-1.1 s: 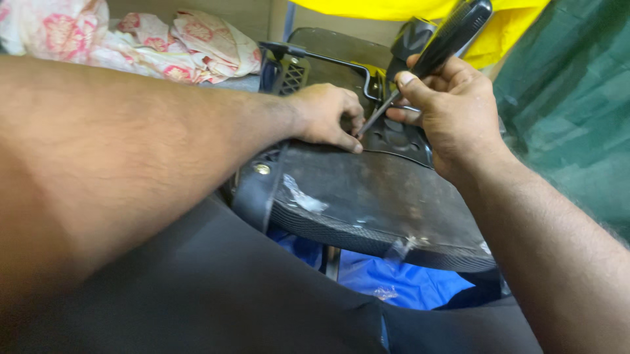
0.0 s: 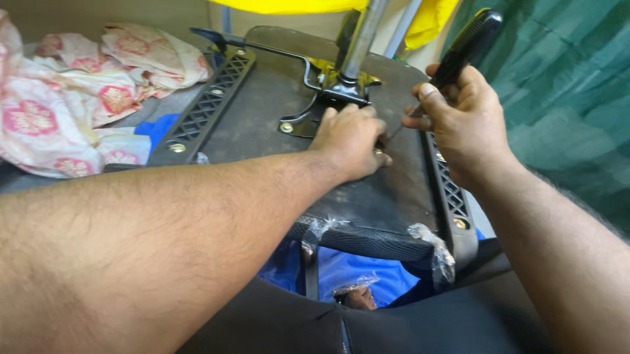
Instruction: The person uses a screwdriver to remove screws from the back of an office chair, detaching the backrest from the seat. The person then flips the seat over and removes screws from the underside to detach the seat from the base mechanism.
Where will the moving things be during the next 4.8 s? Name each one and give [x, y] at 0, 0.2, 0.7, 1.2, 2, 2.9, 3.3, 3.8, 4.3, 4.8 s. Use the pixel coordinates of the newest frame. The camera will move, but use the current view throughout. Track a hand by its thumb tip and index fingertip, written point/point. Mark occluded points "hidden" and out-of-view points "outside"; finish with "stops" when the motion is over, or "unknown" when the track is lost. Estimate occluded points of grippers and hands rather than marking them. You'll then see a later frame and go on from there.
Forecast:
black-handled screwdriver: [453, 67] [452, 67] [447, 66] [443, 65] [431, 69] [436, 67] [437, 71] [431, 74] [430, 66] [433, 67]
left hand: [388, 164]/[380, 143] [385, 165]/[378, 148] [386, 161]/[380, 150] [385, 154]/[381, 146] stops
right hand: [422, 87]/[428, 71] [421, 88]/[426, 75] [417, 89]/[423, 76] [415, 94]/[419, 79] outside/[455, 8] outside/[456, 24] outside/[447, 31] [496, 18]/[432, 54] outside/[445, 28] outside/[457, 24]

